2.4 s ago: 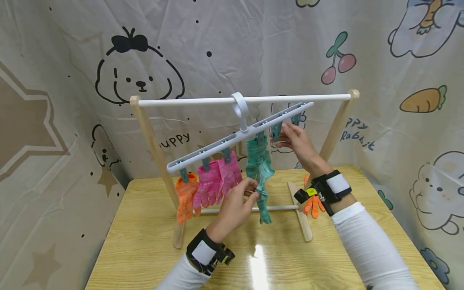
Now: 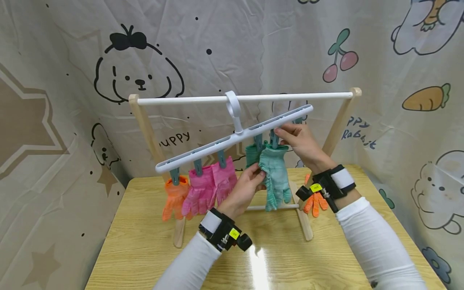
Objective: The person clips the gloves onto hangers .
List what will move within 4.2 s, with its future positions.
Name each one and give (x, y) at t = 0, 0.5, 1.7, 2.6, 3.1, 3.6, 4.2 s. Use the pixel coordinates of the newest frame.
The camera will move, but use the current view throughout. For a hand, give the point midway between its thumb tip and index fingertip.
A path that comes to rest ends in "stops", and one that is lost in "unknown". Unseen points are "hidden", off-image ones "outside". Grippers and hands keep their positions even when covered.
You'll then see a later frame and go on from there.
green knit glove: (276, 176) (275, 176) (273, 170) (273, 160) stops
left hand: (261, 167) (261, 166) (256, 176) (250, 189) (242, 196) (229, 203) (218, 209)
right hand: (268, 130) (267, 133) (265, 136) (276, 145) (283, 153) (287, 171) (272, 203)

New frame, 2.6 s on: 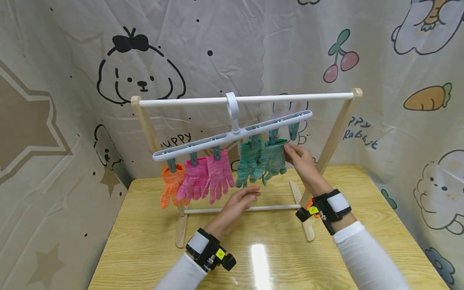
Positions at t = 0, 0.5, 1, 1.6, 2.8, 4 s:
left hand: (251, 189) (243, 197) (230, 203) (220, 210) (217, 230) (223, 243)
right hand: (277, 145) (284, 153) (288, 171) (273, 203) (263, 236) (262, 245)

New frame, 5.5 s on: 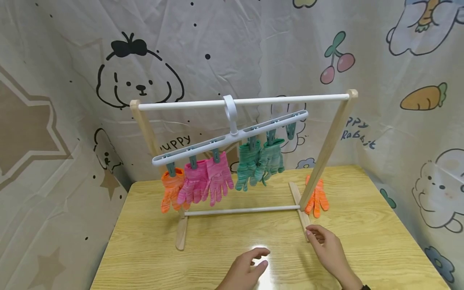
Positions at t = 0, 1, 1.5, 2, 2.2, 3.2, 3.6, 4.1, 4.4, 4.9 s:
orange knit glove: (318, 196) (318, 196) (317, 194) (318, 199) (320, 202) (327, 205) (329, 205) (326, 209) (324, 208) (320, 206)
left hand: (264, 253) (287, 254) (285, 253) (284, 253) (283, 253) (275, 242) (268, 238) (256, 230) (249, 223) (244, 215)
right hand: (297, 225) (309, 202) (304, 199) (307, 204) (310, 207) (315, 208) (317, 210) (315, 213) (313, 213) (308, 213)

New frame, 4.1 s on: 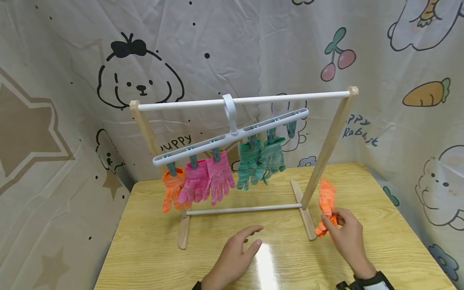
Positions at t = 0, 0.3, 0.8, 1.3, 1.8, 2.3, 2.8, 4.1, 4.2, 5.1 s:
orange knit glove: (327, 207) (325, 206) (321, 205) (311, 200) (303, 198) (301, 197) stops
left hand: (257, 229) (250, 222) (245, 214) (259, 200) (277, 181) (286, 159) (290, 148) (286, 131) (286, 131) (290, 133)
right hand: (317, 211) (314, 211) (310, 211) (300, 206) (294, 205) (292, 203) (291, 200) (291, 199) (291, 199) (294, 205)

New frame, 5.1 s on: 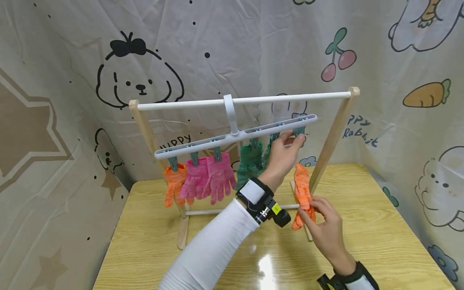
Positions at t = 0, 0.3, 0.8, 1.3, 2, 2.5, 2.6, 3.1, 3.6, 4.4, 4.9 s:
orange knit glove: (303, 194) (306, 194) (308, 193) (310, 190) (312, 187) (312, 183) (312, 182) (313, 178) (312, 178) stops
left hand: (291, 133) (293, 135) (295, 137) (296, 139) (299, 139) (300, 139) (300, 139) (299, 139) (299, 139) (297, 140) (295, 141)
right hand: (293, 205) (295, 206) (298, 204) (301, 203) (302, 199) (303, 196) (303, 195) (303, 191) (302, 191) stops

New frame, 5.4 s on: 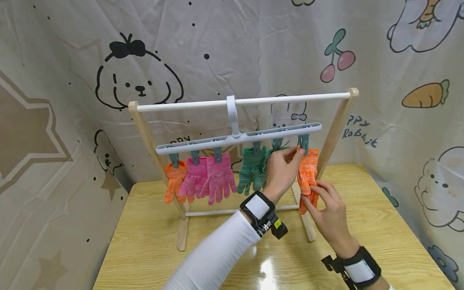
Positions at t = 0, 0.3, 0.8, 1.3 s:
orange knit glove: (308, 178) (308, 178) (307, 177) (297, 169)
left hand: (295, 148) (294, 154) (292, 165) (282, 176)

